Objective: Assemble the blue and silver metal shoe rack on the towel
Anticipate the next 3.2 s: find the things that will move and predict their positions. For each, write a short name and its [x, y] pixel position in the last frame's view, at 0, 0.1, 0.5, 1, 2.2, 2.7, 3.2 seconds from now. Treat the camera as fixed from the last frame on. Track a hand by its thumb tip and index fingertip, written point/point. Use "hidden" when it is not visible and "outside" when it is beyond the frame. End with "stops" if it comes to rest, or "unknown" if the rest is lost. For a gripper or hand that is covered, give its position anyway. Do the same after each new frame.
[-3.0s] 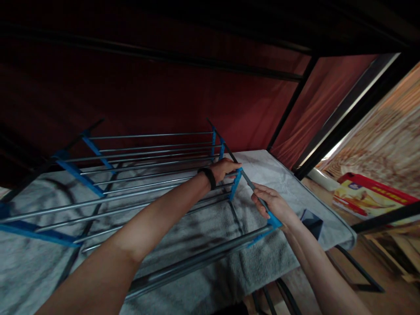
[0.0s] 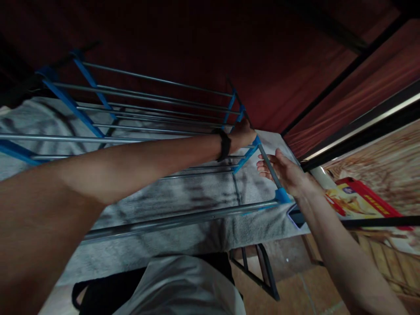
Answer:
blue and silver metal shoe rack: hidden [164, 159] [164, 159] [171, 169] [165, 164] stops
right hand: [275, 151]/[262, 158] [284, 158]/[272, 162] [262, 214]/[261, 212] [252, 216]/[255, 209] [254, 211]/[257, 206] stops

